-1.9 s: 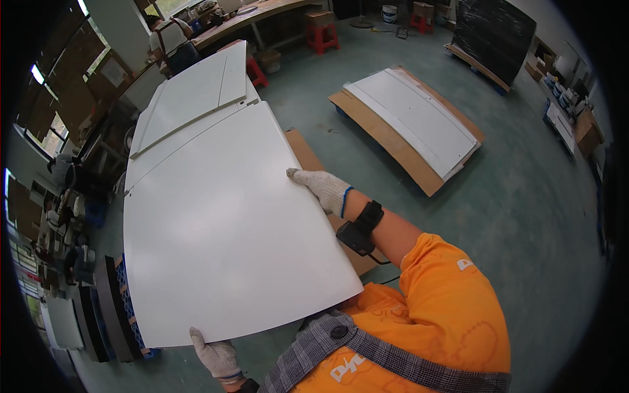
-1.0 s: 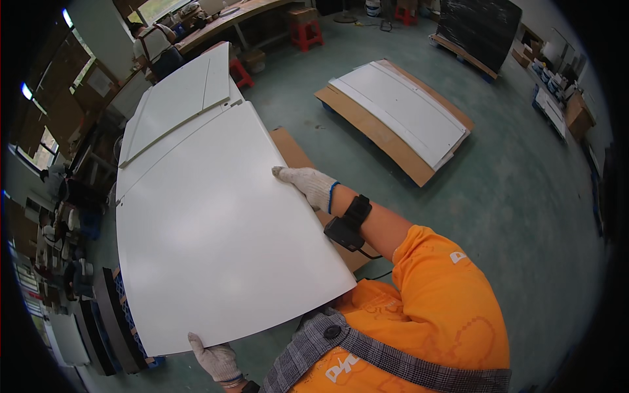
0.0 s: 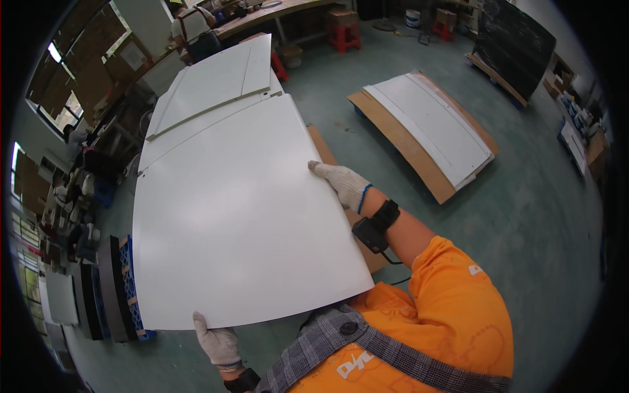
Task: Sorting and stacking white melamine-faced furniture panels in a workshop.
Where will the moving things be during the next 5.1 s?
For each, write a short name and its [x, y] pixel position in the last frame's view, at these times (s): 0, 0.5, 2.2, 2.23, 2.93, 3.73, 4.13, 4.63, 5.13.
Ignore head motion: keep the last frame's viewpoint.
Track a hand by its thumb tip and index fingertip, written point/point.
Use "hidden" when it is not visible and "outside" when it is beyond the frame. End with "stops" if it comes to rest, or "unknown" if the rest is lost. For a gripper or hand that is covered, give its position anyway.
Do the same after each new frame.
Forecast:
large white notched furniture panel: [234, 211] [233, 213] [166, 195] [160, 196] [170, 119] [176, 140] [240, 198] [256, 211] [250, 215]
left hand: [194, 313]/[204, 302] [195, 314]/[203, 301] [122, 285]/[118, 277] [117, 280]/[109, 273] [106, 191]/[100, 185] [75, 191]/[82, 185] [127, 228]/[136, 232] [144, 238]/[151, 246] [147, 242]/[155, 247]
right hand: [313, 164]/[313, 180] [315, 163]/[313, 177] [321, 123]/[308, 115] [319, 112]/[302, 108] [307, 63]/[314, 49] outside [318, 71]/[349, 89] [345, 122]/[363, 140] [356, 141]/[371, 155]

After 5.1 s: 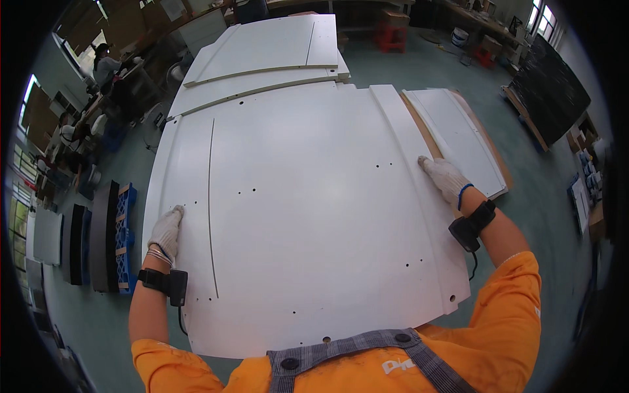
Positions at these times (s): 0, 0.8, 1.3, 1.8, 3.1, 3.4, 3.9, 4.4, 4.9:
large white notched furniture panel: [310, 201] [300, 206] [298, 206] [294, 210] [313, 237] [316, 228] [328, 213] [338, 220] [343, 220]
left hand: [177, 207]/[182, 211] [179, 210]/[186, 216] [180, 211]/[184, 220] [182, 208]/[183, 212] [213, 337]/[197, 307] [207, 330]/[194, 304] [194, 330]/[186, 309] [242, 355]/[236, 333] [237, 350]/[230, 331]
right hand: [423, 159]/[427, 172] [420, 161]/[424, 171] [422, 163]/[426, 175] [444, 204]/[442, 212] [467, 238]/[457, 240] [463, 238]/[453, 245] [450, 238]/[434, 246] [446, 229]/[425, 236] [452, 225]/[433, 235]

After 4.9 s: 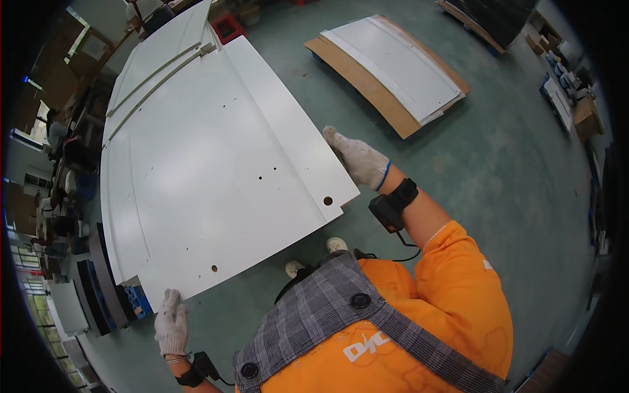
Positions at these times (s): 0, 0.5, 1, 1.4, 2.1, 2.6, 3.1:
large white notched furniture panel: [204, 164] [197, 164] [194, 164] [180, 160] [174, 156] [172, 164] [160, 181]
left hand: [181, 310]/[173, 294] [182, 308]/[173, 293] [194, 304]/[177, 283] [199, 302]/[183, 272] [203, 303]/[182, 271] [210, 305]/[194, 276] [219, 252]/[203, 228]
right hand: [329, 131]/[320, 149] [325, 153]/[314, 158] [327, 146]/[316, 161] [306, 153]/[296, 155] [305, 147]/[293, 155] [303, 140]/[293, 157] [293, 137]/[289, 151]

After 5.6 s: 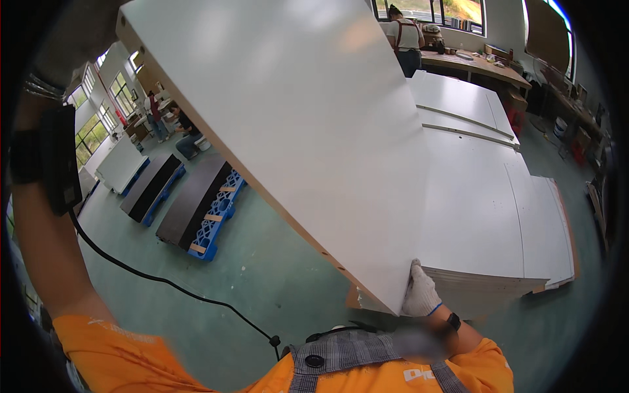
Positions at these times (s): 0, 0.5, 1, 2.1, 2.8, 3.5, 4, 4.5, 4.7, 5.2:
large white notched furniture panel: [310, 138] [317, 160] [433, 182] [533, 356] [552, 356] hidden hidden hidden hidden hidden
left hand: [120, 32]/outside [156, 119]/[164, 115] [194, 196]/[206, 173] [478, 243]/[475, 241] [540, 266]/[530, 275] [576, 268]/[566, 277] [584, 249]/[577, 258] [586, 239]/[579, 248] [586, 231]/[579, 241] [584, 227]/[577, 226]
right hand: [416, 260]/[400, 265] [414, 259]/[400, 269] [479, 309]/[462, 306] unknown

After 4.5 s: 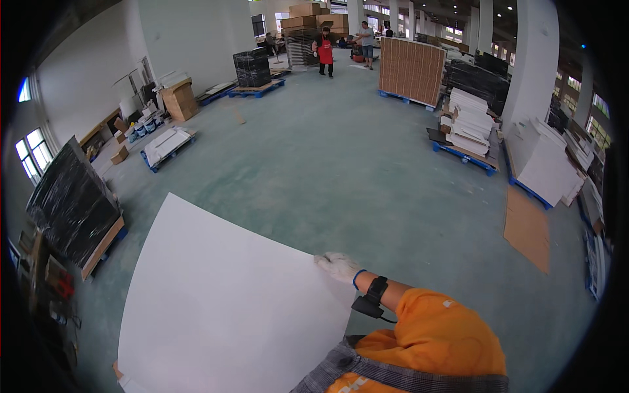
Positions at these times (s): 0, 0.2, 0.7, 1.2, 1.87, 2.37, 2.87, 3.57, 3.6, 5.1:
large white notched furniture panel: [228, 309] [208, 301] [190, 300] [175, 303] [173, 325] [216, 359] [219, 373] [200, 387] stops
right hand: [316, 259]/[325, 265] [285, 248]/[294, 255] [245, 244]/[256, 250] [229, 249]/[236, 252] [223, 258]/[233, 259] [233, 271]/[245, 272] [207, 291]/[217, 286] [180, 331]/[187, 329] [180, 332]/[187, 330] [186, 344]/[187, 339]

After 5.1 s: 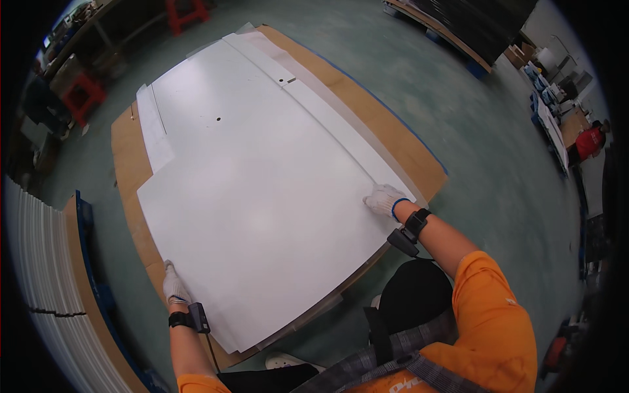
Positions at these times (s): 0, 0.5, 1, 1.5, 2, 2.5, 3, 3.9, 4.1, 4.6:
large white notched furniture panel: [267, 218] [268, 218] [269, 218] [272, 217] [271, 220] [271, 221] [261, 220] [272, 204] [269, 195] [279, 191]
left hand: [166, 261]/[178, 267] [169, 260]/[178, 267] [165, 260]/[177, 271] [159, 258]/[171, 267] [156, 260]/[164, 273] [167, 256]/[170, 272] [170, 257]/[172, 273] [207, 277]/[174, 255] [194, 280]/[169, 262] [198, 275]/[170, 255]
right hand: [368, 199]/[375, 198] [388, 189]/[399, 177] [390, 192]/[399, 172] [403, 193]/[397, 174] [405, 215]/[399, 181] [413, 227]/[405, 184] [413, 226]/[405, 182] [412, 228]/[406, 186] [403, 227]/[394, 186] [405, 226]/[395, 184]

